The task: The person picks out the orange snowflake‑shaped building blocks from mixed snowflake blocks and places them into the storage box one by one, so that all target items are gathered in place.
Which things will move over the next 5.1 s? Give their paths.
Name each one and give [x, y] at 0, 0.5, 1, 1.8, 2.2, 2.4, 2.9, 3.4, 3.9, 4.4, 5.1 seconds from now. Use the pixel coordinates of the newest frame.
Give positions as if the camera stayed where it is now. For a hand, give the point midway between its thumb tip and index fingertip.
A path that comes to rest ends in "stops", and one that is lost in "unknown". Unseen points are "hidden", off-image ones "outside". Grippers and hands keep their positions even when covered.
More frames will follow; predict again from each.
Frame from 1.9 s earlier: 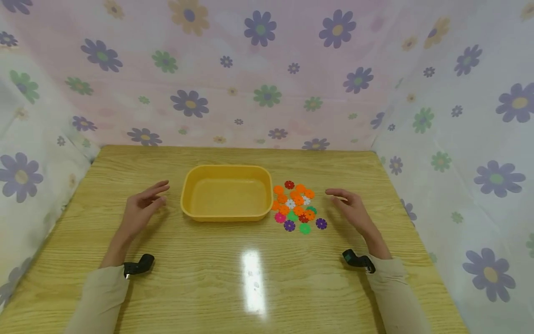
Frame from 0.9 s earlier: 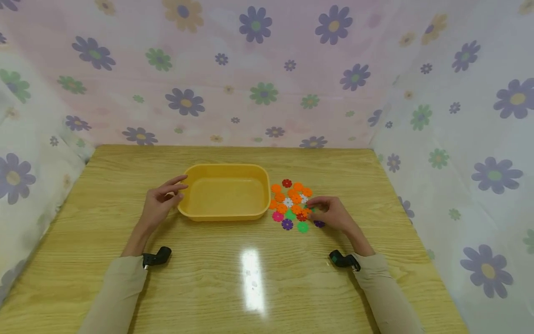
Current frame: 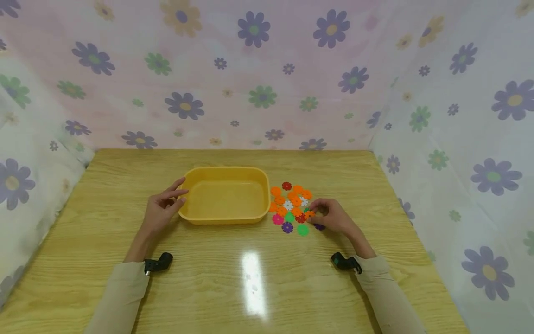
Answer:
orange snowflake block: [309, 214] [309, 216] [310, 210] [303, 206] [296, 208] [290, 209] [273, 212] [262, 204] [253, 196] [246, 191] [235, 184]
right hand: [313, 216] [314, 215] [316, 210] [311, 208] [303, 210] [297, 211] [279, 213] [268, 206] [259, 197] [252, 191] [242, 183]

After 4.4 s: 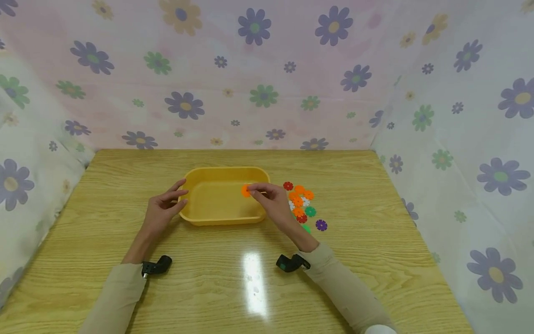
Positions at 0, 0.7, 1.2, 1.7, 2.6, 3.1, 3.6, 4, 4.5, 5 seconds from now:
orange snowflake block: [247, 191] [236, 184] [225, 184] [214, 185] [209, 190] stops
right hand: [253, 191] [242, 184] [230, 182] [218, 184] [212, 188] [212, 188] [211, 188] stops

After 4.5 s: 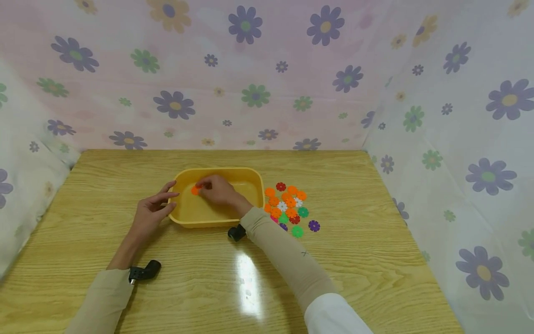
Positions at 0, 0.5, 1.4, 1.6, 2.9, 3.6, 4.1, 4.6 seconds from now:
right hand: [201, 189] [198, 188] [257, 165] [273, 169] [295, 201] [295, 202] [296, 198] [289, 195]

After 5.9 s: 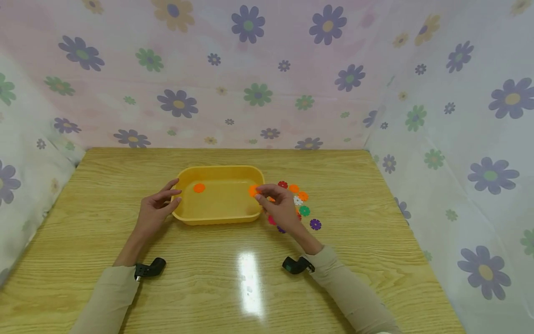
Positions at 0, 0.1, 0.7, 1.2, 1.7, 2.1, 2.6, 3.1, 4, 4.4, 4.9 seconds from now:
orange snowflake block: [255, 191] [253, 191] [243, 186] [232, 182] [218, 187] [215, 187] [213, 187] [213, 191] [209, 187] stops
right hand: [262, 194] [260, 194] [250, 188] [238, 184] [225, 189] [221, 187] [219, 185] [218, 190] [212, 187] stops

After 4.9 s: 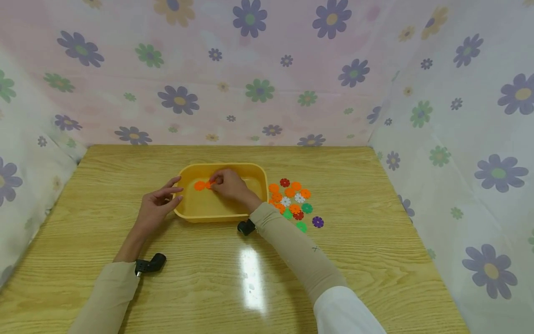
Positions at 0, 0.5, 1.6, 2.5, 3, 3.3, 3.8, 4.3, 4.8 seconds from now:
orange snowflake block: [305, 193] [305, 193] [305, 193] [305, 193] [305, 193] [306, 192] [305, 195] [300, 187] [285, 187]
right hand: [213, 185] [214, 186] [221, 163] [299, 171] [308, 190] [309, 191] [307, 196] [306, 184] [290, 188]

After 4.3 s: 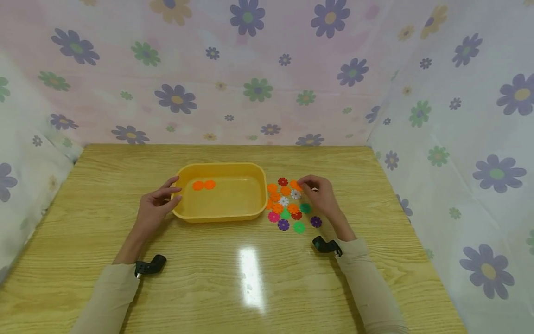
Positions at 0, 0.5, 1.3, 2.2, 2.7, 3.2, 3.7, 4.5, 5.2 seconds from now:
orange snowflake block: [299, 186] [283, 187] [257, 191] [240, 186] [232, 184] [226, 188] [223, 185] [220, 184] [218, 183]
right hand: [304, 184] [288, 188] [263, 193] [244, 186] [235, 183] [231, 188] [228, 185] [223, 182] [222, 185]

